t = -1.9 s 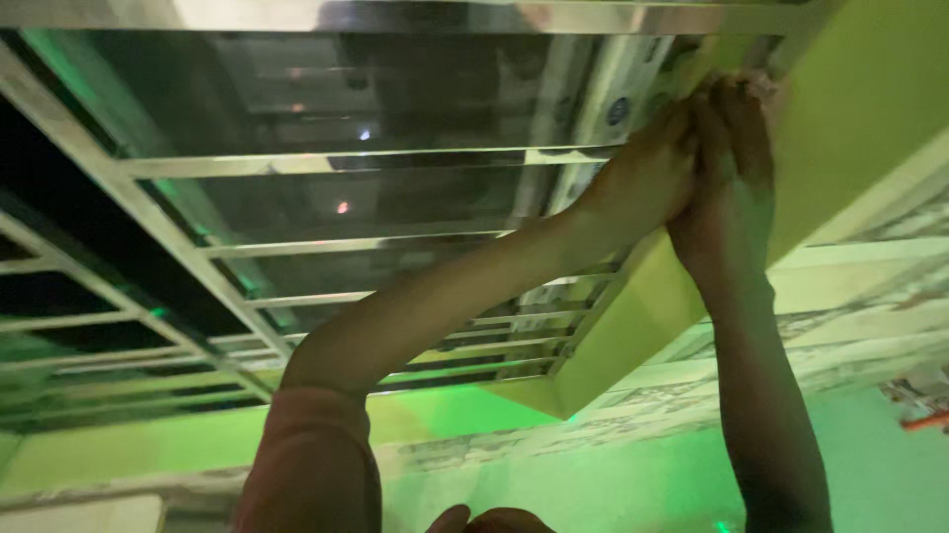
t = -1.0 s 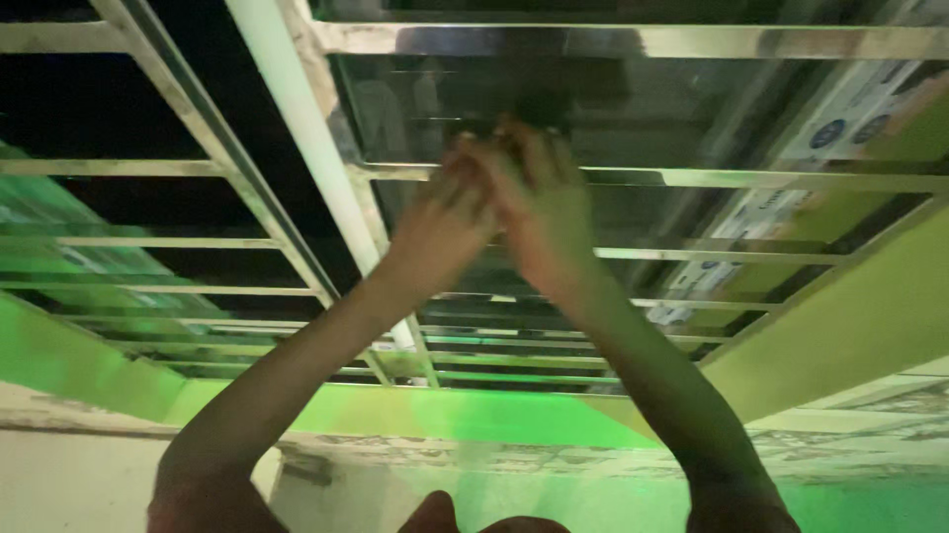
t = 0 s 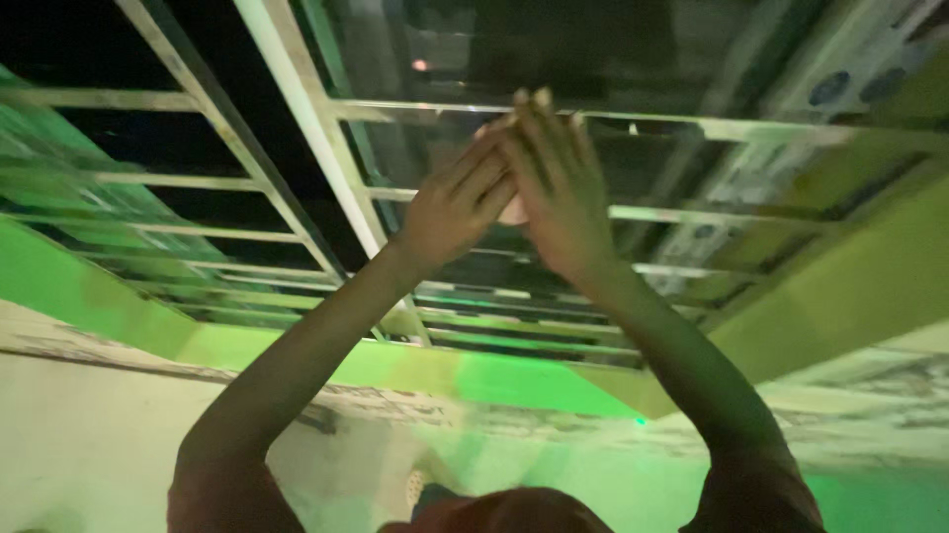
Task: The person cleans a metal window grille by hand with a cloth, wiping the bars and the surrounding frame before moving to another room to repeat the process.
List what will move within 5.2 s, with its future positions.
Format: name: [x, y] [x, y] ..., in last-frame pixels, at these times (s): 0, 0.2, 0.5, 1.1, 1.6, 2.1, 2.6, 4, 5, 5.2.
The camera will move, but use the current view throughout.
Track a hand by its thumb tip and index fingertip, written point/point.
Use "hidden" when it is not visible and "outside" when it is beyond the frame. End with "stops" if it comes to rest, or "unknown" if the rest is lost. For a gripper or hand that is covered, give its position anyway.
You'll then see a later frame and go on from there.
beige patterned cloth: [516, 195] [651, 201] [862, 215] [608, 227] [378, 207] [435, 201] [641, 236] [397, 365] [387, 245] [390, 277]
left hand: [495, 191]/[509, 163] [626, 189]/[659, 157] [807, 244]/[855, 208] [589, 242]/[611, 203] [380, 241]/[380, 192] [437, 249]/[432, 210] [627, 280]/[640, 250] [397, 387]/[389, 350] [362, 250]/[357, 235] [377, 284]/[376, 267]
right hand: [513, 179]/[502, 122] [657, 176]/[675, 111] [830, 235]/[852, 181] [594, 254]/[611, 181] [384, 226]/[358, 165] [441, 243]/[420, 193] [629, 260]/[635, 218] [408, 373]/[421, 326] [399, 263]/[387, 242] [405, 288]/[397, 268]

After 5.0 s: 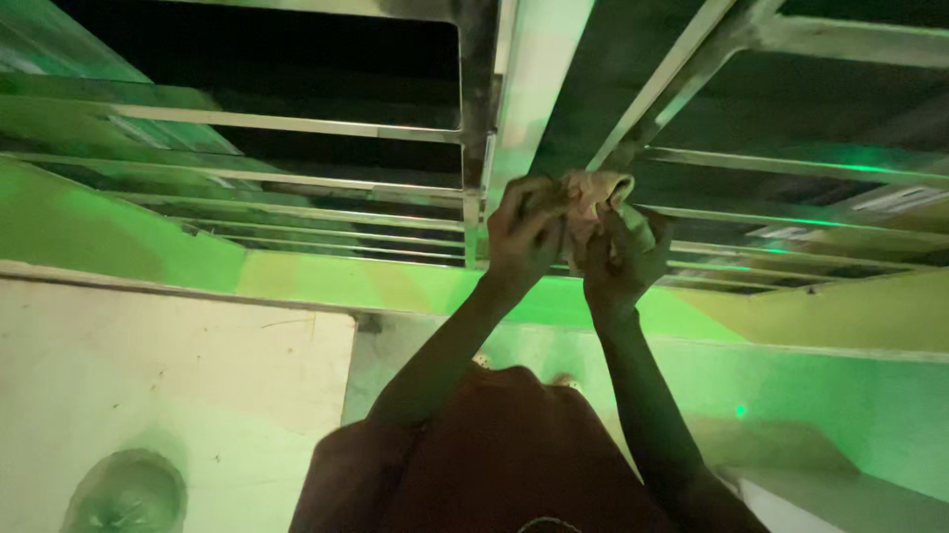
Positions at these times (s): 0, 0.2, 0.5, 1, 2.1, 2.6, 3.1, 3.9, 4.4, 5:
beige patterned cloth: [601, 212] [570, 239] [639, 222] [694, 208] [942, 213] outside outside [907, 254] [812, 247] [655, 237]
left hand: [554, 212]/[567, 200] [544, 244]/[553, 226] [602, 266]/[614, 239] [650, 240]/[664, 190] [905, 236]/[928, 207] outside [914, 320]/outside [873, 281]/[892, 254] [764, 273]/[783, 242] [612, 266]/[619, 229]
right hand: [607, 231]/[607, 209] [589, 253]/[585, 230] [663, 241]/[683, 216] [694, 247]/[736, 203] [906, 264]/outside outside [918, 341]/outside [879, 295]/[925, 255] [771, 285]/[807, 243] [621, 273]/[640, 225]

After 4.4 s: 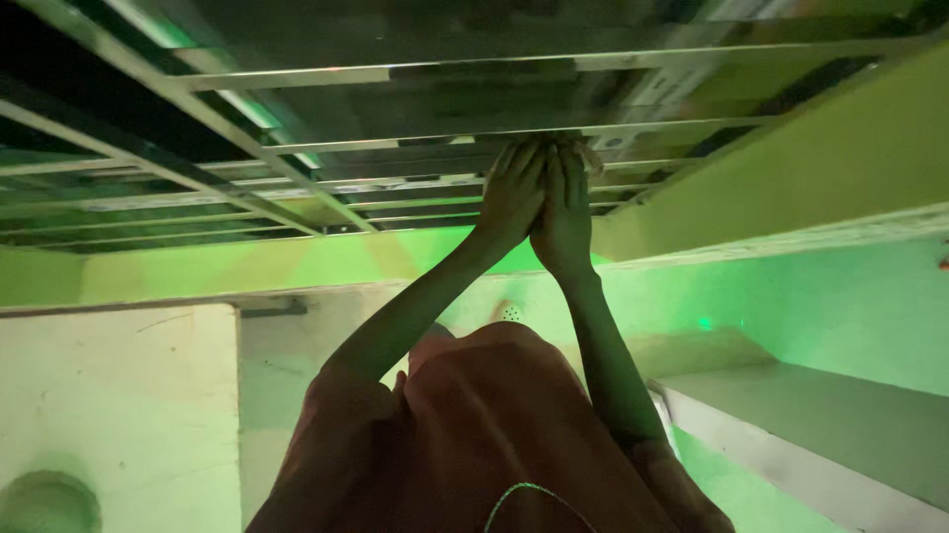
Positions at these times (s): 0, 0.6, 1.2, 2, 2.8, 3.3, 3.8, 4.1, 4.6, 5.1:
beige patterned cloth: [571, 152] [411, 167] [368, 179] [385, 195] [618, 185] [624, 211] [607, 213] [604, 201] [590, 204] [494, 212]
left hand: [541, 187]/[548, 152] [390, 206]/[385, 164] [361, 223]/[361, 193] [393, 228]/[390, 204] [619, 204]/[633, 179] [629, 243]/[642, 215] [615, 231]/[623, 218] [598, 223]/[607, 210] [595, 221]/[602, 209] [493, 235]/[499, 216]
right hand: [541, 199]/[553, 149] [381, 211]/[371, 157] [362, 243]/[347, 194] [390, 215]/[372, 184] [611, 229]/[633, 194] [627, 262]/[645, 234] [605, 256]/[618, 229] [602, 227]/[616, 198] [591, 233]/[609, 201] [494, 240]/[508, 205]

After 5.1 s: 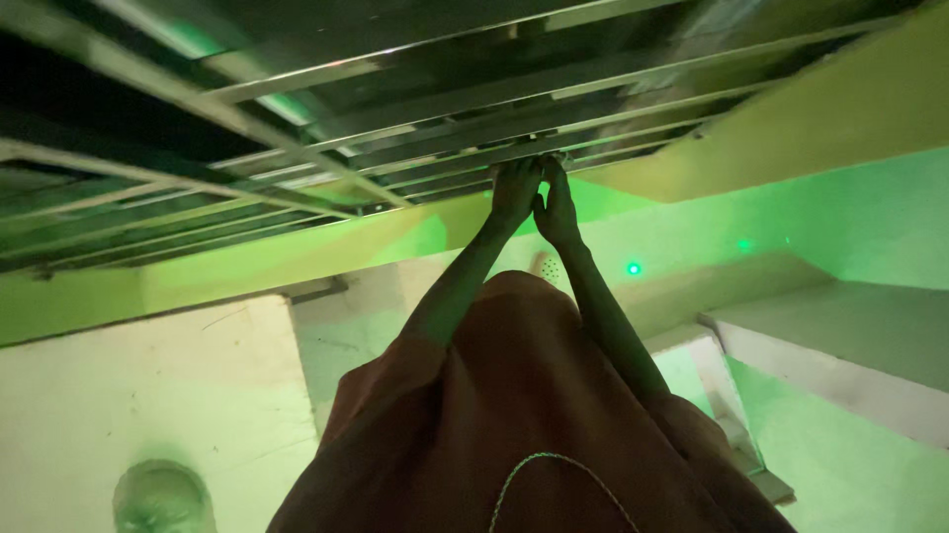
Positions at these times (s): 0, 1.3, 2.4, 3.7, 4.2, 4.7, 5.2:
beige patterned cloth: [534, 166] [446, 187] [652, 217] hidden hidden hidden [836, 83]
left hand: [534, 190]/[538, 169] [444, 211]/[440, 177] [656, 227]/[632, 191] unknown
right hand: [537, 196]/[550, 157] [448, 230]/[440, 195] [651, 268]/[668, 202] unknown

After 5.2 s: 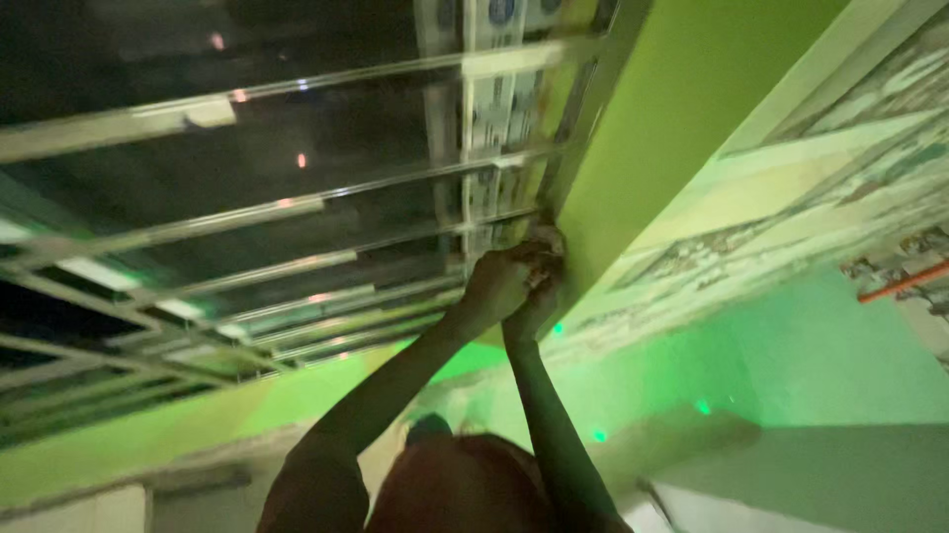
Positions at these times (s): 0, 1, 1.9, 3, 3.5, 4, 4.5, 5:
beige patterned cloth: [543, 252] [458, 384] [313, 335] [258, 354] [332, 331] [434, 306] [487, 376] [432, 407]
left hand: [535, 277]/[550, 261] [470, 394]/[459, 369] [314, 352]/[285, 327] [264, 358]/[240, 333] [337, 340]/[318, 315] [445, 330]/[430, 305] [477, 389]/[450, 363] [437, 417]/[409, 401]
right hand: [519, 276]/[543, 259] [457, 410]/[465, 364] [335, 346]/[320, 330] [271, 363]/[249, 331] [348, 347]/[327, 312] [441, 325]/[427, 304] [494, 389]/[491, 366] [447, 437]/[425, 397]

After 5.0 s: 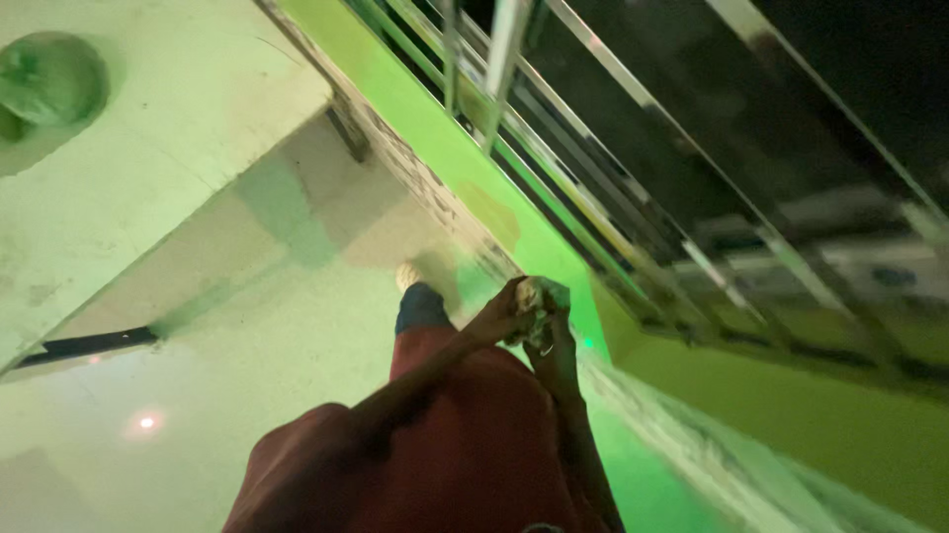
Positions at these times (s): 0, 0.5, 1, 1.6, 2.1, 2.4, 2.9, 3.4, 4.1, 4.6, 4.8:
beige patterned cloth: [540, 308] [402, 235] [201, 257] [26, 309] outside outside outside outside outside outside outside
left hand: [533, 317]/[528, 282] [391, 244]/[387, 211] [169, 276]/[159, 248] [7, 322]/[21, 323] outside outside outside outside outside outside outside
right hand: [524, 338]/[548, 299] [433, 239]/[431, 220] [211, 225]/[203, 190] outside outside outside outside outside outside outside outside

